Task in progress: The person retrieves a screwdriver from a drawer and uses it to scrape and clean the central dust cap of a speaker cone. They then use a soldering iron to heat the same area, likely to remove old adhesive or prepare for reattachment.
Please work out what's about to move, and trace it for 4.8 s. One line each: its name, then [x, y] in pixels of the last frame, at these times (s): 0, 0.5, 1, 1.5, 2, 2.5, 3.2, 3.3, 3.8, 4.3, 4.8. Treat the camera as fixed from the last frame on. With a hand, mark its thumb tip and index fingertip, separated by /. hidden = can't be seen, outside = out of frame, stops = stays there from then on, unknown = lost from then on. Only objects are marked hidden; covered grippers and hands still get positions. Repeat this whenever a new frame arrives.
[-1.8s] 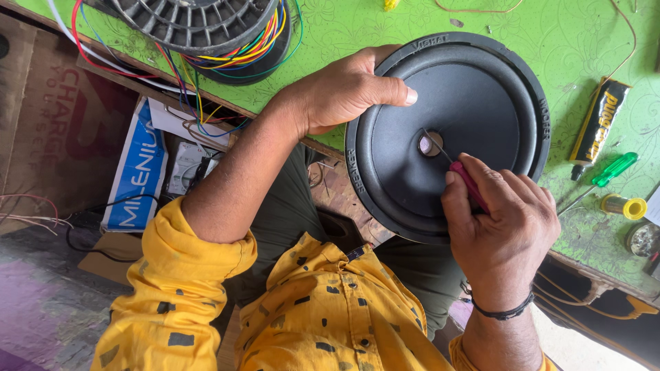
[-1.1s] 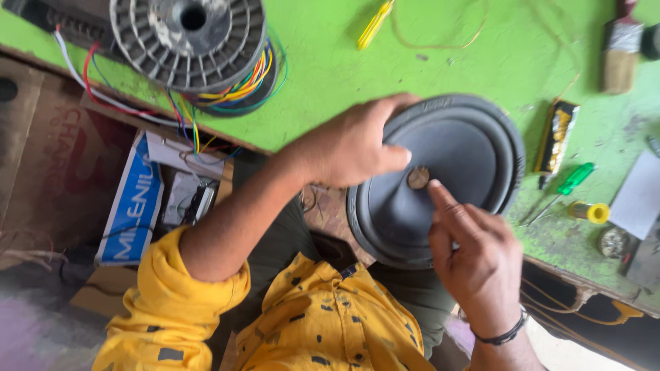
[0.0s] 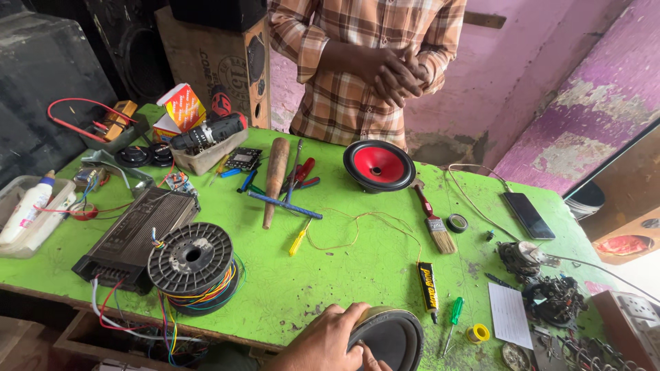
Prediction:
black speaker with grey cone: [384, 345] [374, 365] [374, 366] [372, 366] [370, 365] [372, 369] [360, 350] [359, 348] [355, 339] stops
left hand: [359, 353]/[360, 304] [360, 352]/[363, 307] [355, 349]/[362, 306] [353, 348]/[359, 305] [352, 348]/[356, 306] [356, 353]/[362, 308] [347, 326]/[343, 292] [348, 324]/[345, 287] [336, 318]/[336, 288] [336, 320]/[335, 291] [333, 313]/[340, 289]
right hand: [357, 335]/[355, 314] outside/[365, 352] outside/[365, 351] outside/[360, 350] outside/[355, 350] outside/[362, 356] [359, 370]/[368, 345] [365, 367]/[368, 350] [355, 354]/[363, 347] [356, 362]/[358, 352] [361, 366]/[366, 355]

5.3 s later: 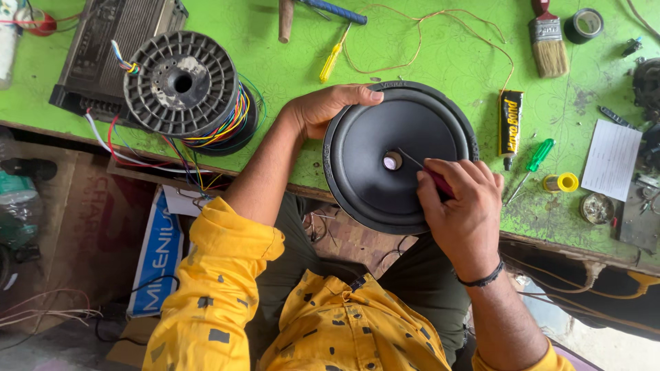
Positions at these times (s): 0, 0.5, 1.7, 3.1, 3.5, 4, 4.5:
left hand: [382, 93]/[398, 115] [385, 95]/[398, 113] [379, 97]/[391, 112] [378, 97]/[390, 113] [379, 96]/[391, 112] [380, 97]/[393, 114] [375, 108]/[397, 109]

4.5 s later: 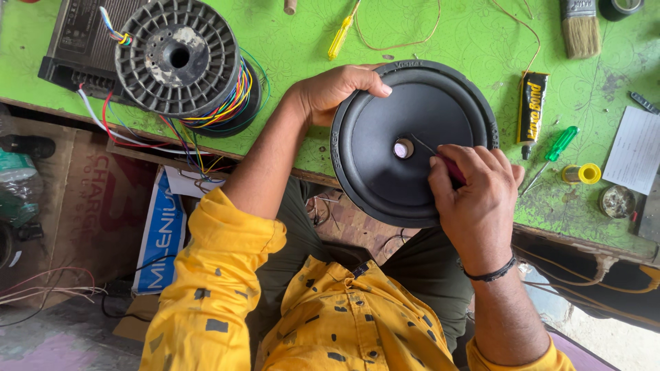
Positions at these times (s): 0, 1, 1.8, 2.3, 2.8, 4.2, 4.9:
black speaker with grey cone: [414, 143] [445, 202] [443, 197] [446, 190] [447, 190] [432, 168] [428, 165]
red-handled screwdriver: [445, 163] hidden [435, 195] [438, 189] [439, 189] [446, 189] [441, 187]
left hand: [386, 89]/[409, 91] [413, 215]/[453, 130] [415, 207]/[441, 122] [423, 202]/[445, 114] [420, 201]/[445, 114] [409, 161]/[415, 88] [397, 160]/[407, 87]
right hand: [433, 161]/[439, 155] [436, 213]/[432, 187] [438, 202]/[433, 179] [441, 194]/[433, 172] [441, 192]/[432, 171] [442, 193]/[453, 180] [436, 187]/[441, 174]

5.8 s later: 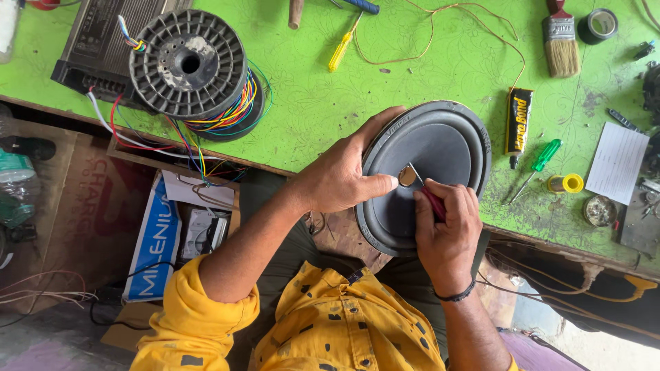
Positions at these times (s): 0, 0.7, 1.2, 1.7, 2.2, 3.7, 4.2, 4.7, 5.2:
black speaker with grey cone: [424, 177] [427, 176] [427, 176] [423, 172] [428, 174] [431, 169] [429, 167] stops
red-handled screwdriver: [430, 197] [434, 194] [430, 194] [430, 189] [433, 182] [419, 178] hidden hidden hidden
left hand: [392, 180]/[406, 104] [399, 184]/[407, 106] [394, 190]/[403, 110] [385, 179]/[397, 104] [393, 189]/[400, 108] [394, 190]/[402, 103] [391, 189]/[396, 102] [389, 184]/[392, 98] [393, 186]/[397, 96]
right hand: [418, 194]/[429, 188] [423, 185]/[432, 183] [417, 185]/[427, 186] [421, 191]/[433, 177] [431, 185]/[426, 166] [424, 180]/[419, 155] [423, 181]/[417, 154] [422, 173]/[414, 150] [423, 166]/[417, 149]

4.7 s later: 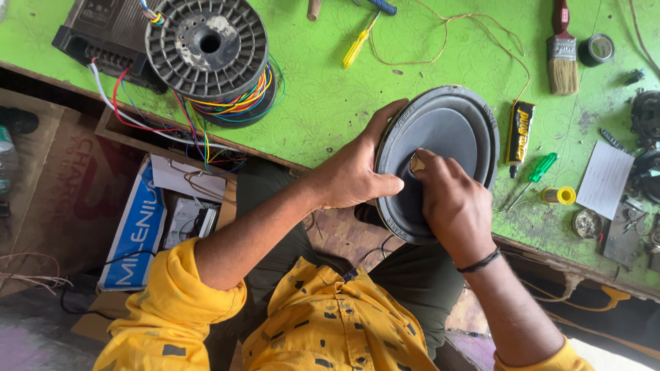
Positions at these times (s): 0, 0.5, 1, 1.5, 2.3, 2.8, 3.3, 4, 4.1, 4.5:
black speaker with grey cone: [436, 164] [439, 164] [437, 160] [439, 157] [436, 156] [426, 148] [431, 156] [436, 160] [435, 160] [440, 167]
red-handled screwdriver: hidden hidden [435, 171] hidden hidden [447, 180] [443, 185] [432, 179] [432, 179] [440, 182]
left hand: [398, 184]/[406, 99] [401, 186]/[412, 97] [398, 173]/[412, 94] [400, 172]/[410, 90] [397, 171]/[406, 90] [385, 148]/[396, 85] [390, 156]/[405, 86] [395, 164]/[414, 91] [397, 163]/[416, 90] [401, 178]/[419, 97]
right hand: [428, 175]/[422, 152] [428, 168]/[423, 152] [431, 172]/[429, 153] [430, 161]/[427, 144] [425, 159]/[424, 144] [436, 181]/[441, 167] [430, 180]/[433, 167] [425, 178]/[425, 161] [427, 179]/[426, 161] [425, 172]/[422, 162]

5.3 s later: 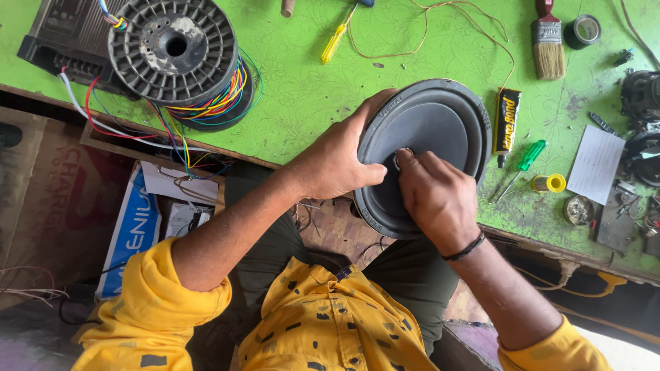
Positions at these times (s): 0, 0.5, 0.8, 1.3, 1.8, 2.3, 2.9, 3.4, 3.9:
black speaker with grey cone: [423, 158] [422, 157] [421, 155] [418, 152] [415, 148] [403, 136] [401, 132] [398, 133] [413, 146]
red-handled screwdriver: hidden hidden [417, 163] [415, 160] [410, 153] [448, 185] [478, 180] [472, 183] [422, 168]
left hand: [383, 169]/[393, 86] [383, 166]/[393, 84] [381, 165]/[390, 84] [377, 163]/[387, 85] [372, 161]/[377, 85] [362, 139]/[372, 78] [363, 112]/[380, 76] [357, 98]/[365, 70] [379, 132]/[383, 107]
right hand: [404, 170]/[400, 152] [404, 168]/[400, 151] [399, 160]/[395, 153] [398, 155]/[397, 145] [394, 152]/[394, 147] [439, 186]/[444, 172] [472, 166]/[479, 152] [468, 170]/[475, 155] [410, 160]/[408, 145]

